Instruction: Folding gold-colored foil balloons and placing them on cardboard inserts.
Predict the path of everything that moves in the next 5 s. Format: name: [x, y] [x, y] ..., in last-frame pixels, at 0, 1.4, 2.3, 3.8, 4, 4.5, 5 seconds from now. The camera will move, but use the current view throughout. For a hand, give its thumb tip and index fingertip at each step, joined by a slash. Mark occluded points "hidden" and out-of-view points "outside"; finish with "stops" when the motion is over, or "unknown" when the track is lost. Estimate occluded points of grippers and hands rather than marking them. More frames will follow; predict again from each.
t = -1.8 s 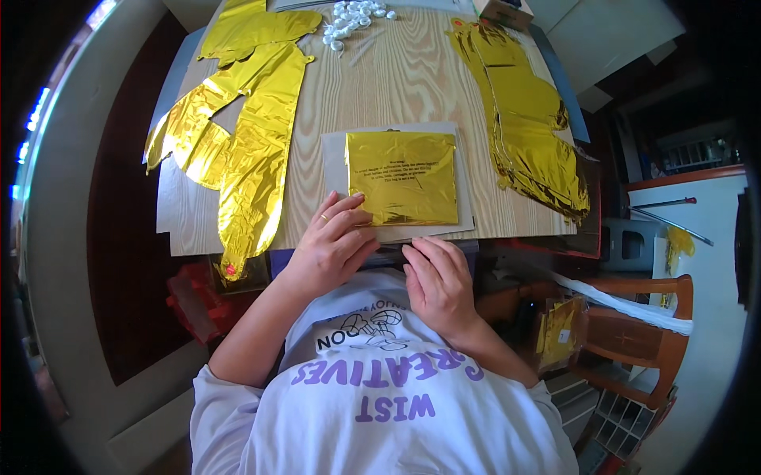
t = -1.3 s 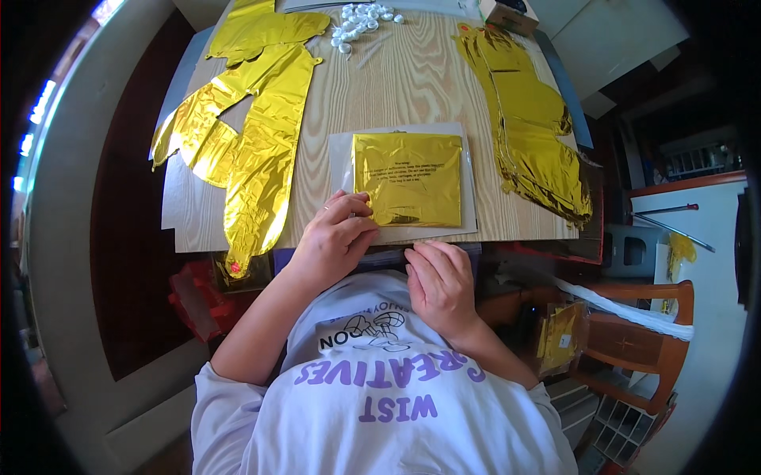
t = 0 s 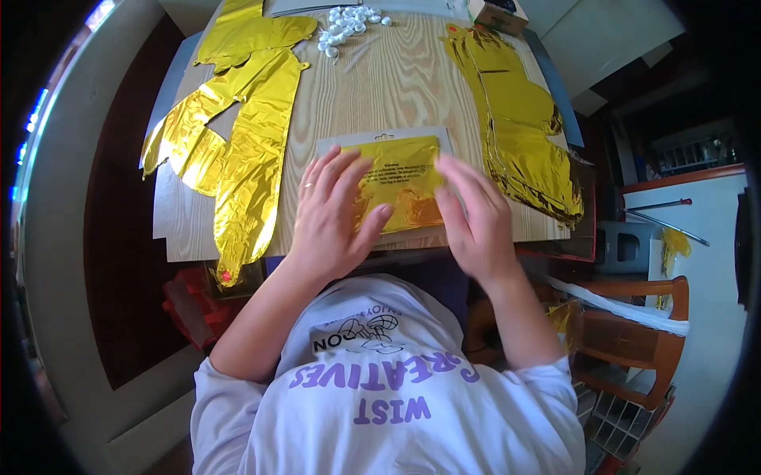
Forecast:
left hand: [388, 214]/[367, 171] [381, 265]/[394, 204] [382, 249]/[386, 237] [393, 251]/[404, 227] [414, 257]/[443, 234] [407, 259]/[441, 233] [418, 277]/[442, 233]
right hand: [431, 195]/[443, 164] [443, 252]/[437, 233] [465, 153]/[462, 136] [461, 253]/[465, 234] [466, 250]/[469, 235] [464, 250]/[468, 246] [463, 248]/[469, 242]

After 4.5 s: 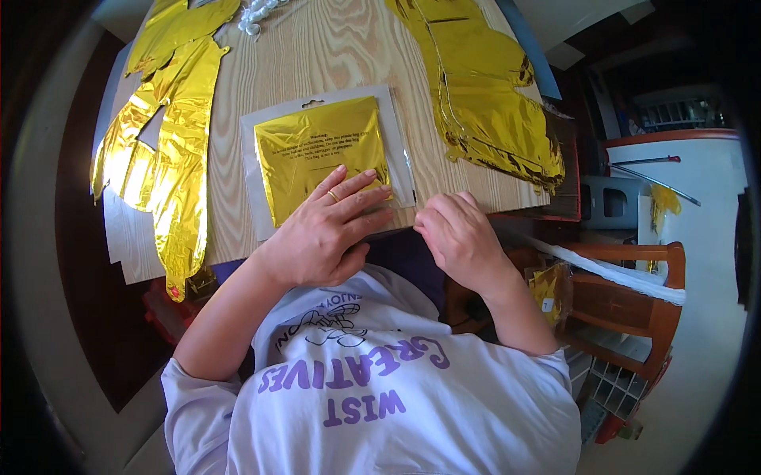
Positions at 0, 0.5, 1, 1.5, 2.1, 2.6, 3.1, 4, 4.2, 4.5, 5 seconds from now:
clear bag with folded gold balloon and cardboard: [323, 158] [324, 158] [321, 164] [323, 170] [332, 171] [327, 169] [329, 169] [327, 173] [329, 170] [327, 178] [497, 277]
left hand: [354, 248]/[390, 214] [369, 267]/[391, 215] [370, 254]/[386, 216] [187, 284]/[183, 278] [190, 287]/[186, 284] [173, 276]/[164, 269] [228, 313]/[211, 289] [263, 239]/[247, 176] [323, 267]/[346, 220] [290, 249]/[307, 214] [397, 326]/[420, 334]
right hand: [420, 230]/[425, 225] [419, 228]/[424, 222] [403, 234]/[413, 227] [405, 223]/[414, 215] [409, 238]/[413, 228] [406, 251]/[400, 223] [397, 228]/[386, 204] [393, 219]/[407, 193] [392, 218]/[409, 186] [440, 226]/[448, 204] [539, 283]/[543, 272]

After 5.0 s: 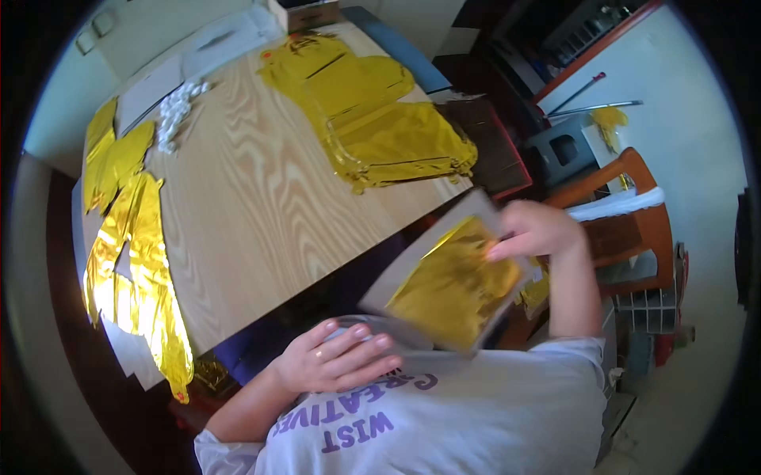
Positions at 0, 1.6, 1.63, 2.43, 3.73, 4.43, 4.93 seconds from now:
gold foil number 4 balloon: [147, 271] [154, 252] [152, 255] [165, 258] [102, 266] [100, 269] [263, 211]
left hand: [373, 354]/[392, 353] [188, 347]/[190, 347] [184, 348]/[187, 347] [124, 305]/[132, 304] [65, 302]/[67, 304] unknown
right hand: [492, 263]/[495, 251] [218, 290]/[203, 289] [211, 298]/[197, 295] [210, 334]/[191, 319] [167, 239]/[155, 204] [116, 234]/[112, 152] [288, 145]/[291, 145]

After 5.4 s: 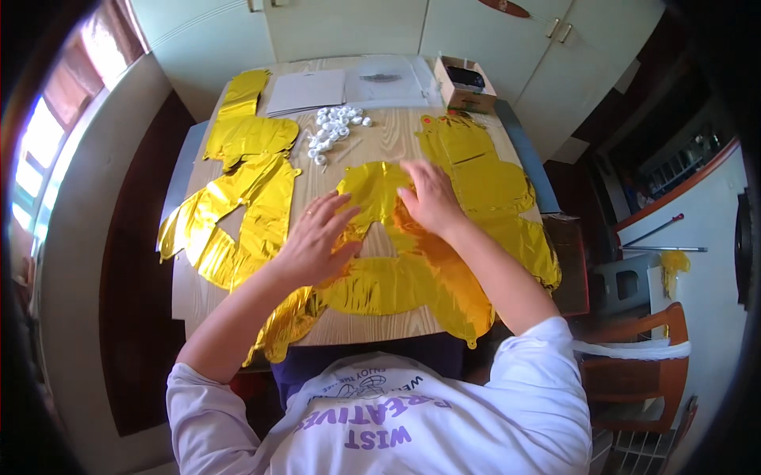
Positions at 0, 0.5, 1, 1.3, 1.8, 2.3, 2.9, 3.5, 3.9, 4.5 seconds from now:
gold foil number 4 balloon: [398, 243] [409, 237] [308, 286] stops
gold foil number 1 balloon: [487, 190] [486, 206] [481, 207] [501, 189] [613, 215] [567, 180] [512, 231] [590, 254] [595, 229] [477, 202]
gold foil number 1 balloon: hidden hidden hidden [499, 195] [605, 227] [544, 234] [500, 234] [449, 200] [253, 251] [236, 254]
left hand: [352, 250]/[353, 207] [364, 255]/[364, 212] [453, 174]/[453, 157] [465, 172]/[452, 161] [465, 168]/[451, 145] [552, 191]/[552, 185] [489, 189]/[494, 191] [380, 150]/[383, 163] [170, 204]/[180, 200] [164, 214]/[174, 195]
right hand: [401, 191]/[405, 167] [462, 152]/[469, 154] [457, 152]/[462, 156] [500, 142]/[498, 147] [642, 230]/[645, 220] [559, 201]/[571, 205] [531, 188]/[537, 172] [663, 197]/[663, 183] [593, 126]/[590, 115] [473, 136]/[476, 124]

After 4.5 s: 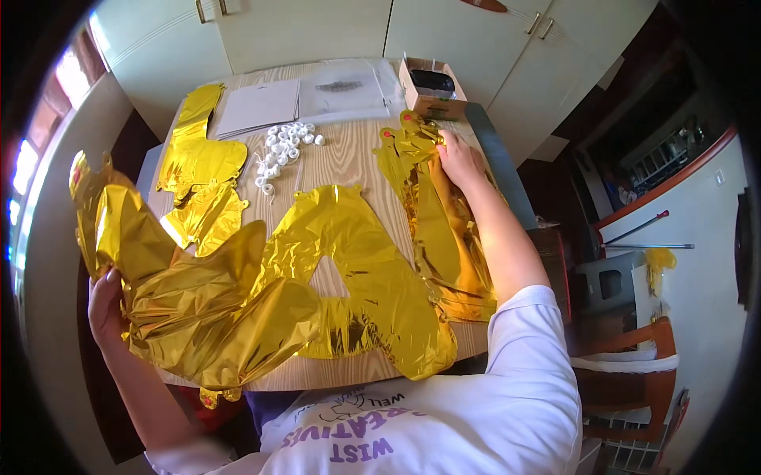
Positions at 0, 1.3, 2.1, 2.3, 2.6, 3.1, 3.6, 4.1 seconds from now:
gold foil number 1 balloon: [449, 220] [467, 205] stops
gold foil number 1 balloon: [190, 297] [346, 281] [346, 283] [339, 279] [340, 277] [335, 284] stops
left hand: [114, 267]/[123, 242] [302, 196]/[293, 177] [280, 329]/[277, 298] [275, 329]/[271, 298] [223, 253]/[222, 234] [200, 189]/[199, 190] [194, 192]/[195, 190] [193, 177]/[190, 172]
right hand: [445, 147]/[448, 132] [365, 297]/[364, 294] [342, 245]/[347, 210] [336, 240]/[343, 205] [342, 234]/[346, 207] [311, 226]/[312, 213] [232, 179]/[238, 167] [219, 165]/[225, 163]

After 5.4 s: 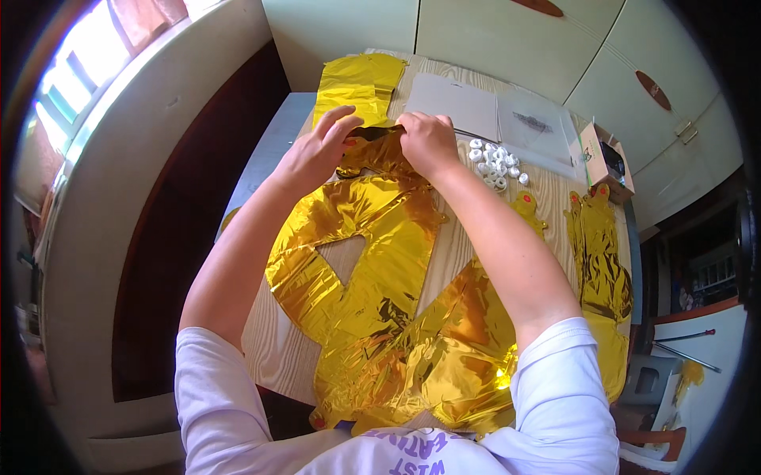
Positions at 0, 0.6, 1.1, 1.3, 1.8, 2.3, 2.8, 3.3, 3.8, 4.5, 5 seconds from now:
gold foil number balloon: [369, 122] [373, 117] [487, 219] [513, 379] [539, 406] [540, 409] [535, 405] [538, 403] [543, 394] [539, 400] [525, 416]
left hand: [348, 149]/[359, 122] [352, 151]/[354, 134] [330, 198]/[302, 163] [368, 318]/[382, 290] [447, 402]/[460, 388] [462, 384]/[478, 365] [456, 403]/[484, 378] [460, 404]/[481, 380] [457, 402]/[483, 378] [460, 400]/[487, 372] [441, 391]/[466, 365]
right hand: [404, 129]/[400, 129] [416, 133]/[413, 128] [559, 259]/[557, 248] [568, 409]/[563, 407] [572, 413]/[572, 410] [558, 411]/[559, 412] [584, 400]/[585, 376] [569, 379]/[565, 372] [581, 378]/[577, 378] [531, 426]/[525, 410] [558, 440]/[554, 418]

